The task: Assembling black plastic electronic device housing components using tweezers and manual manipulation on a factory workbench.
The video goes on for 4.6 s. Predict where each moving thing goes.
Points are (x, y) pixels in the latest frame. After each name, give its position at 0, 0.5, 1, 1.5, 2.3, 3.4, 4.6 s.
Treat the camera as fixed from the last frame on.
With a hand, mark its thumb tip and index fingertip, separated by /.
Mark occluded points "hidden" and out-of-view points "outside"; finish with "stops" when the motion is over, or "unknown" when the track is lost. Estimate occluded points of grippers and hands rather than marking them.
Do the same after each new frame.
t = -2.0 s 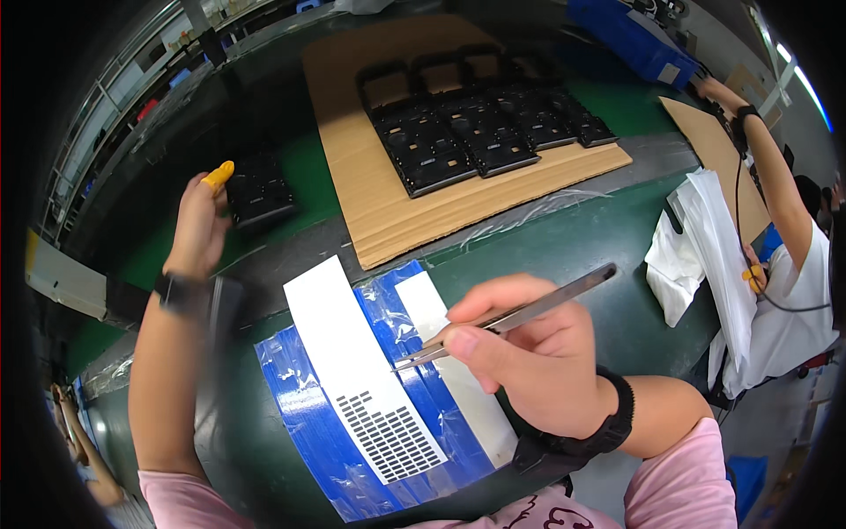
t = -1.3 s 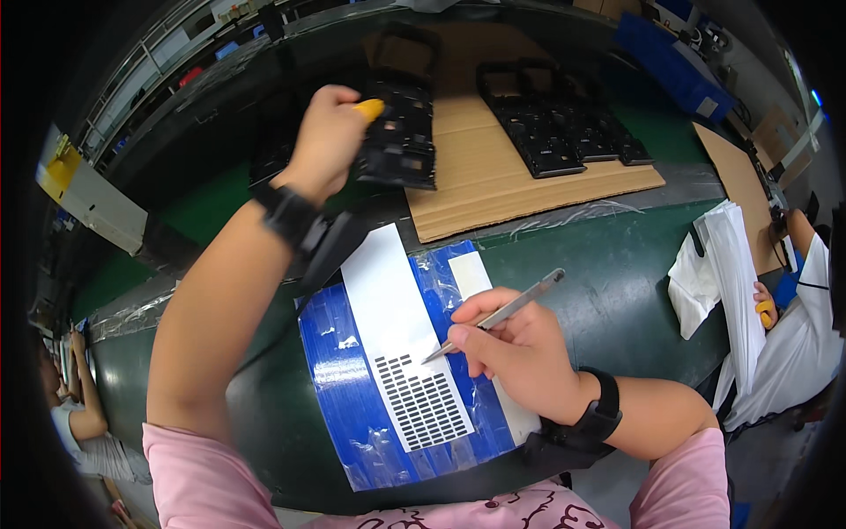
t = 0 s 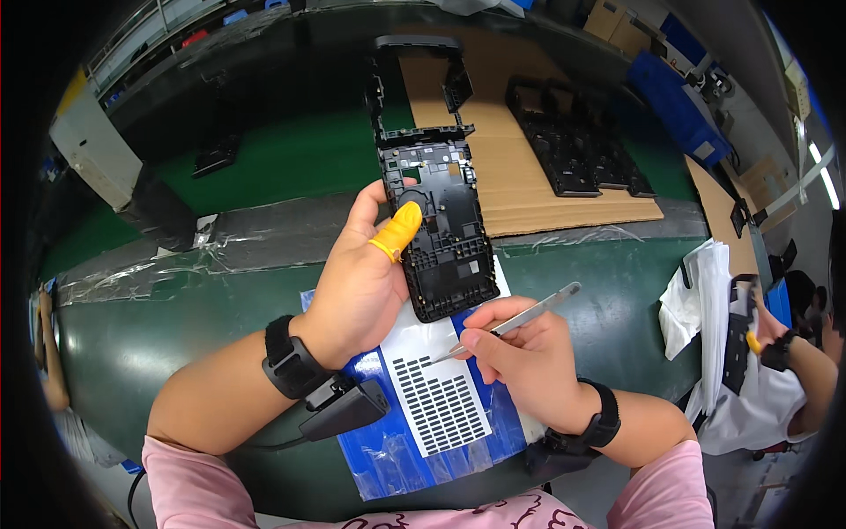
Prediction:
metal tweezers: (509, 323) (578, 302) (572, 304) (573, 304) (508, 321) (576, 308) (584, 301)
black plastic housing: (431, 198) (497, 230) (511, 239) (507, 238) (400, 199) (533, 242) (519, 249)
left hand: (408, 200)/(420, 178) (458, 273)/(458, 235) (459, 282)/(456, 238) (482, 322)/(455, 242) (394, 201)/(393, 157) (461, 285)/(471, 244) (465, 300)/(452, 229)
right hand: (471, 336)/(472, 323) (561, 308)/(562, 283) (548, 318)/(550, 289) (543, 316)/(543, 289) (472, 330)/(474, 314) (553, 311)/(557, 280) (557, 310)/(561, 281)

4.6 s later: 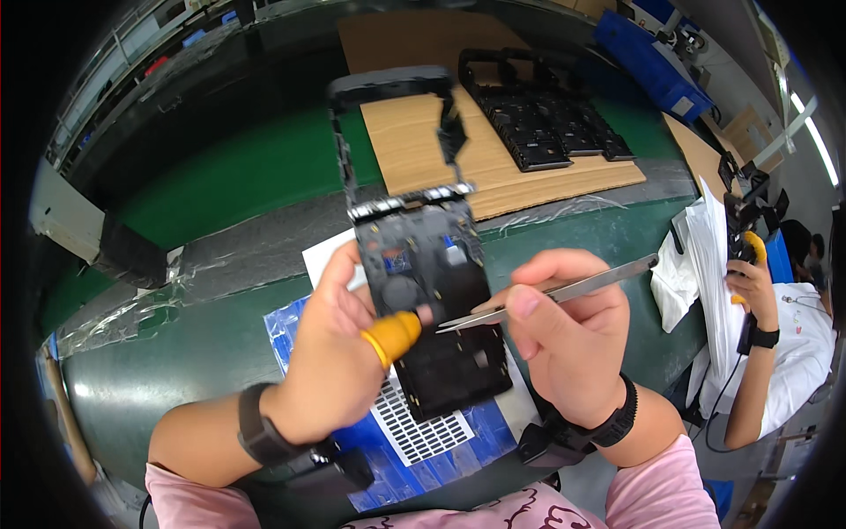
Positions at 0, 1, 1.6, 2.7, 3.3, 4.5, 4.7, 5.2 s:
metal tweezers: (549, 296) (548, 318) (489, 351) (493, 326) (490, 327) (459, 360) (479, 341) (487, 340)
black plastic housing: (420, 264) (71, 266) stops
black plastic housing: (516, 119) (500, 123) (358, 226) (409, 283) (406, 283) (371, 233) (418, 286) (431, 296)
left hand: (417, 308)/(396, 231) (475, 115)/(468, 129) (342, 250)/(336, 204) (384, 316)/(388, 271) (373, 310)/(385, 272) (310, 243)/(340, 206) (351, 291)/(385, 259) (375, 318)/(396, 273)
right hand: (517, 310)/(519, 276) (482, 336)/(481, 315) (444, 359)/(443, 343) (480, 338)/(479, 307) (473, 340)/(472, 309) (459, 368)/(456, 342) (501, 351)/(501, 310) (489, 348)/(487, 314)

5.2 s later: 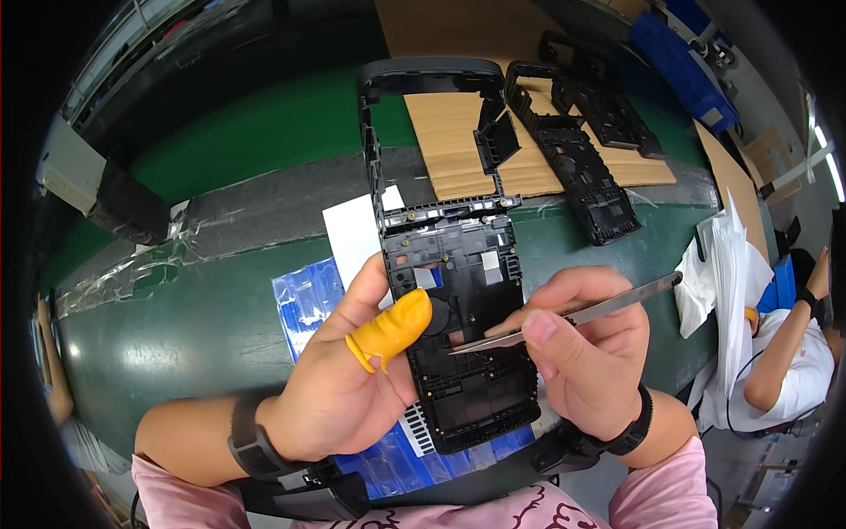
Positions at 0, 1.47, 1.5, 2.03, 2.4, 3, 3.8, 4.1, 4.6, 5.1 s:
metal tweezers: (568, 319) (455, 341) stops
black plastic housing: (455, 271) (303, 95) (303, 95) (303, 95) (303, 95) (303, 95) (303, 95) (303, 95) hidden hidden
left hand: (412, 287)/(433, 239) (232, 172)/(230, 154) (230, 207)/(230, 188) (177, 241)/(182, 231) (195, 247)/(201, 236) (191, 248)/(195, 240) (190, 249)/(194, 239) (191, 247)/(196, 236) (185, 251)/(189, 238) (211, 249)/(214, 247)
right hand: (538, 331)/(539, 293) (505, 322)/(521, 227) (519, 314)/(531, 216) unknown

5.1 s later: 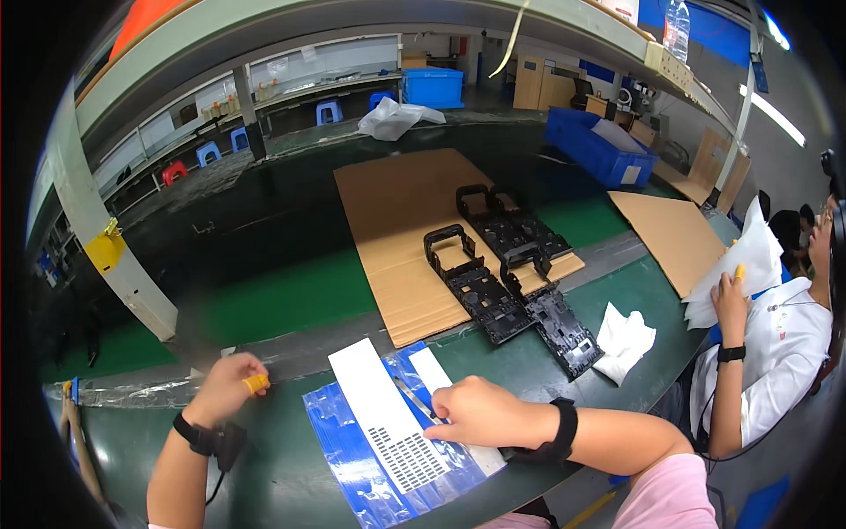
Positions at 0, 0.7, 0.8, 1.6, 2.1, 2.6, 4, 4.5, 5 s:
metal tweezers: (415, 401) (426, 413) (427, 411) (425, 403) (414, 400) (422, 387) (417, 373) stops
black plastic housing: (477, 287) (443, 295) (411, 294) (346, 337) (347, 334) (354, 331) (377, 355) (374, 356) (372, 351)
left hand: (264, 374)/(266, 373) (422, 281)/(424, 279) (391, 275)/(391, 268) (332, 332)/(343, 316) (346, 345)/(345, 318) (339, 342)/(343, 317) (357, 365)/(371, 347) (354, 365)/(368, 348) (387, 404)/(366, 339)
right hand: (438, 427)/(452, 414) (442, 425)/(452, 420) (443, 427)/(454, 421) (434, 429)/(429, 431) (411, 429)/(398, 423) (415, 412)/(407, 408) (432, 403)/(436, 386) (431, 403)/(431, 386) (432, 392)/(438, 376)

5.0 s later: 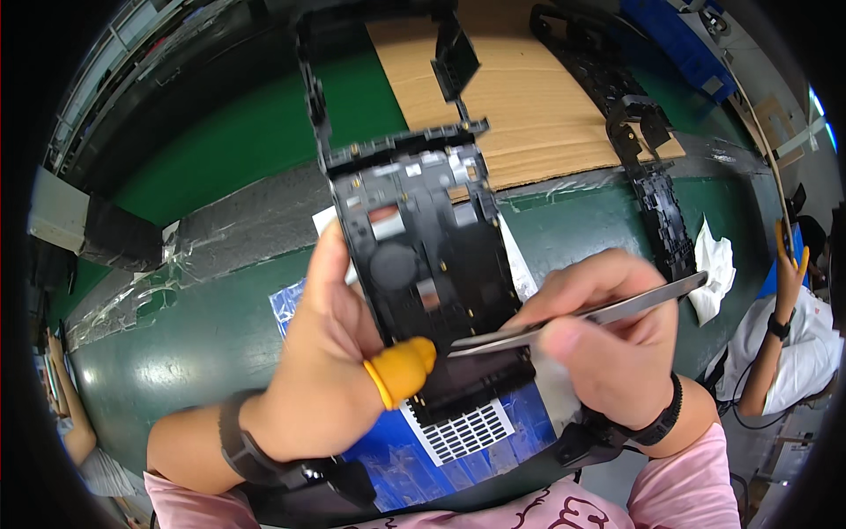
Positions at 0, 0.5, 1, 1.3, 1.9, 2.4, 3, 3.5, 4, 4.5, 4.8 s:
metal tweezers: (579, 320) (522, 339) (557, 328) (575, 320) (579, 313) (582, 316) (599, 363) (542, 476) (517, 315) (519, 318) (599, 297)
black plastic housing: (423, 231) (380, 185) (390, 201) (441, 265) (449, 269) (440, 267) (243, 133) stops
black plastic housing: (657, 205) (657, 205) (657, 205) (657, 205) (657, 205) (657, 205) (657, 205) (652, 197) (337, 143) (379, 172) (422, 200)
left hand: (437, 347)/(392, 192) (318, 207)/(345, 150) (305, 197)/(391, 177) (366, 256)/(423, 219) (388, 257)/(434, 217) (441, 330)/(421, 225) (261, 66)/(266, 37) (612, 178)/(609, 198) (275, 132)/(285, 116) (314, 147)/(359, 130) (364, 193)/(410, 166)
right hand: (549, 337)/(563, 300) (469, 360)/(469, 341) (517, 351)/(516, 313) (539, 338)/(540, 295) (540, 331)/(541, 287) (531, 336)/(529, 301) (504, 453)/(475, 431) outside (462, 353)/(464, 337) (472, 348)/(473, 331) (558, 320)/(565, 292)

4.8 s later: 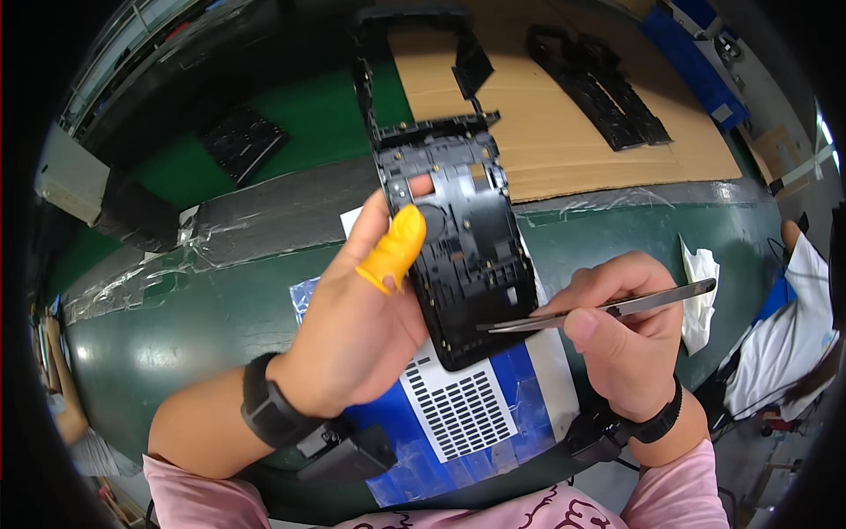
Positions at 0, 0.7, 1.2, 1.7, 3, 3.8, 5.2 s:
metal tweezers: (601, 311) (595, 319) (588, 306) (536, 327) (605, 298) (599, 302) (549, 325)
black plastic housing: (449, 212) (461, 219) (470, 225) (406, 168) (495, 247) (496, 254) hidden
black plastic housing: (584, 90) (584, 90) (584, 90) (584, 90) (584, 90) (584, 90) (543, 73)
right hand: (564, 329)/(572, 305) (553, 333)/(561, 305) (541, 323)/(546, 299) (483, 342)/(483, 328) (567, 311)/(565, 274) (555, 314)/(551, 284) (491, 366)/(485, 343)

